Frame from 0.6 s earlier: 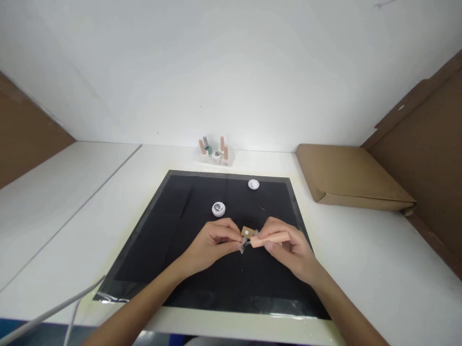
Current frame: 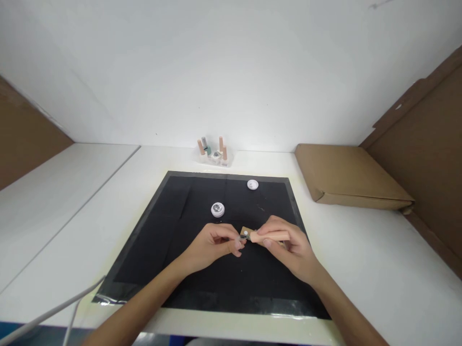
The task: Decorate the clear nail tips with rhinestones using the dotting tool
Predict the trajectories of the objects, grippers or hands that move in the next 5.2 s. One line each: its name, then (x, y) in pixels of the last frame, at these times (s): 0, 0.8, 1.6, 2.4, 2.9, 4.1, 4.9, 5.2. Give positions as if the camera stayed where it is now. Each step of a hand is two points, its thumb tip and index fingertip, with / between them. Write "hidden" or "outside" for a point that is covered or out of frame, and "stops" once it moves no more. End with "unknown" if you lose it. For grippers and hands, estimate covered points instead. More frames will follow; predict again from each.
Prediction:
left hand: (264, 245)/(261, 251) (264, 244)/(262, 251) (263, 247)/(261, 253) (259, 242)/(258, 248) (257, 244)/(257, 248) (259, 245)/(256, 252) (263, 254)/(261, 256) (264, 255)/(263, 260)
right hand: (281, 238)/(273, 241) (284, 238)/(277, 242) (283, 240)/(277, 243) (281, 243)/(273, 243) (282, 240)/(275, 241) (283, 241)/(276, 243) (284, 242)/(278, 248) (284, 245)/(279, 254)

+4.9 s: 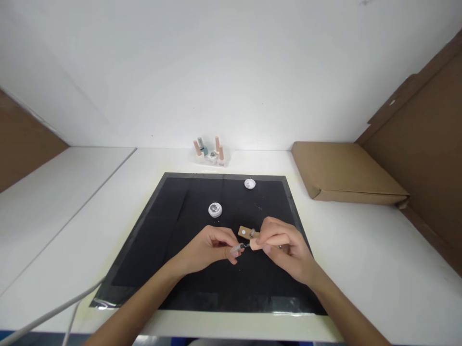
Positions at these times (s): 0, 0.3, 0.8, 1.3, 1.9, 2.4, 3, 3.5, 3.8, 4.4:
clear nail tip on a small stand: (236, 249) (239, 253) (242, 253) (242, 248) (240, 242) (239, 238) (239, 237) stops
left hand: (261, 254)/(259, 257) (262, 255)/(261, 260) (262, 254)/(263, 257) (258, 251)/(258, 251) (259, 252)/(255, 247) (259, 254)/(252, 247) (259, 252)/(250, 246) (259, 251)/(250, 246) (259, 251)/(248, 245) (257, 249)/(247, 244)
right hand: (281, 242)/(275, 248) (281, 245)/(276, 254) (279, 235)/(276, 251) (281, 237)/(275, 243) (277, 242)/(271, 248) (278, 241)/(271, 244) (278, 244)/(270, 248) (278, 240)/(270, 239) (279, 240)/(271, 241) (281, 239)/(275, 245)

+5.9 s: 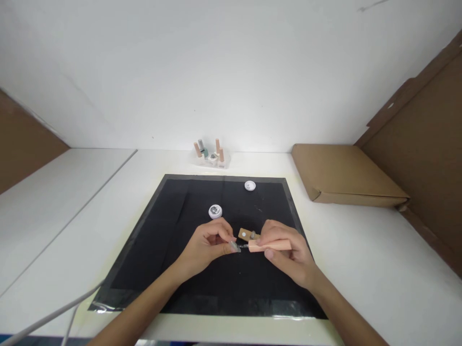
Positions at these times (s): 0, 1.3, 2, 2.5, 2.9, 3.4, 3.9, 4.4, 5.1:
peach-handled nail polish brush: (266, 246) (266, 248) (264, 237) (267, 245) (263, 247) (270, 235) (268, 250) (266, 242) (265, 237)
clear nail tip on a small stand: (235, 247) (235, 255) (235, 249) (233, 246) (234, 247) (241, 254) stops
left hand: (256, 249)/(249, 249) (258, 256)/(250, 252) (261, 254)/(260, 255) (260, 251)/(260, 256) (259, 252)/(260, 255) (261, 257)/(263, 258) (258, 260)/(262, 261) stops
right hand: (280, 248)/(273, 251) (280, 250)/(275, 261) (280, 239)/(271, 241) (281, 245)/(272, 246) (280, 247)/(272, 247) (284, 236)/(276, 243) (283, 250)/(276, 256) (282, 242)/(274, 248) (282, 238)/(273, 245)

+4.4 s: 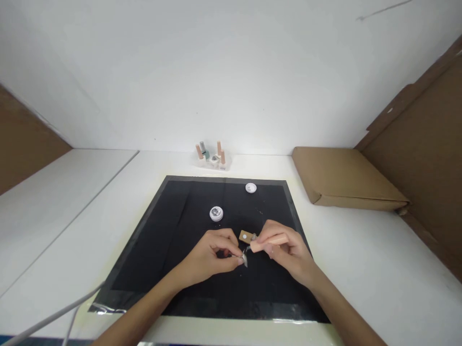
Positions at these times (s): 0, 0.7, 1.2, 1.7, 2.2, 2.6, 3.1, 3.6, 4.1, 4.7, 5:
peach-handled nail polish brush: (266, 243) (266, 238) (265, 248) (264, 241) (268, 234) (263, 250) (266, 243) (269, 244) (266, 247) (273, 247) (272, 246)
clear nail tip on a small stand: (244, 259) (243, 258) (243, 257) (242, 256) (241, 259) (240, 257) (238, 248) (239, 244) (240, 244) stops
left hand: (258, 260)/(263, 262) (258, 262)/(262, 264) (257, 260)/(261, 262) (259, 260)/(260, 261) (260, 260)/(263, 260) (262, 257)/(266, 256) (263, 252)/(263, 262) stops
right hand: (282, 244)/(274, 249) (282, 239)/(274, 246) (280, 250)/(276, 262) (280, 243)/(272, 253) (285, 235)/(275, 239) (275, 251)/(274, 260) (282, 245)/(272, 251) (281, 243)/(274, 258) (280, 247)/(272, 248) (283, 243)/(277, 257) (284, 242)/(278, 259)

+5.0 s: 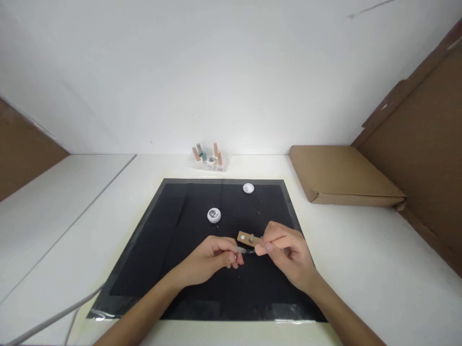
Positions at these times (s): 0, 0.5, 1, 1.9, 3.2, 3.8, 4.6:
peach-handled nail polish brush: (271, 247) (267, 248) (263, 247) (271, 241) (268, 240) (273, 210) (272, 213)
clear nail tip on a small stand: (240, 250) (240, 250) (241, 252) (242, 257) (223, 222) (237, 219) (241, 222)
left hand: (258, 256)/(259, 269) (257, 256)/(257, 269) (260, 258)/(259, 272) (261, 259)/(263, 270) (247, 219)/(253, 218) (256, 216)/(253, 218) (258, 218)/(257, 223)
right hand: (282, 243)/(277, 260) (281, 246)/(271, 249) (278, 245)/(274, 257) (284, 238)/(280, 256) (293, 234)/(283, 241) (300, 207)/(285, 208) (289, 210)/(286, 212)

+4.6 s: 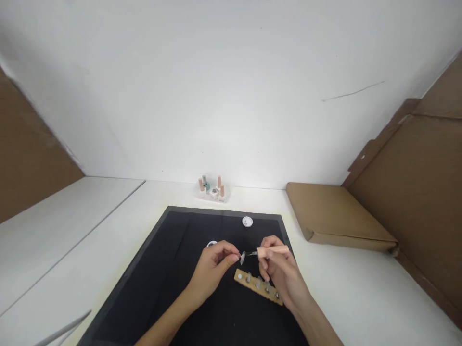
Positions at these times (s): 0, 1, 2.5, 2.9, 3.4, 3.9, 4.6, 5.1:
peach-handled nail polish brush: (269, 251) (268, 256) (268, 256) (266, 259) (266, 257) (265, 260) (265, 272) (266, 270)
clear nail tip on a small stand: (243, 258) (243, 263) (246, 273) (247, 272) (244, 270) stops
left hand: (257, 254)/(256, 259) (254, 258)/(257, 261) (259, 269)/(260, 272) (259, 268)/(260, 272) (257, 267)/(256, 272) (259, 267)/(256, 272) stops
right hand: (283, 249)/(282, 251) (277, 249)/(277, 261) (277, 250)/(279, 271) (275, 253)/(278, 275) (277, 250)/(274, 267) (274, 254)/(274, 275) (275, 266)/(272, 282) (277, 265)/(271, 279)

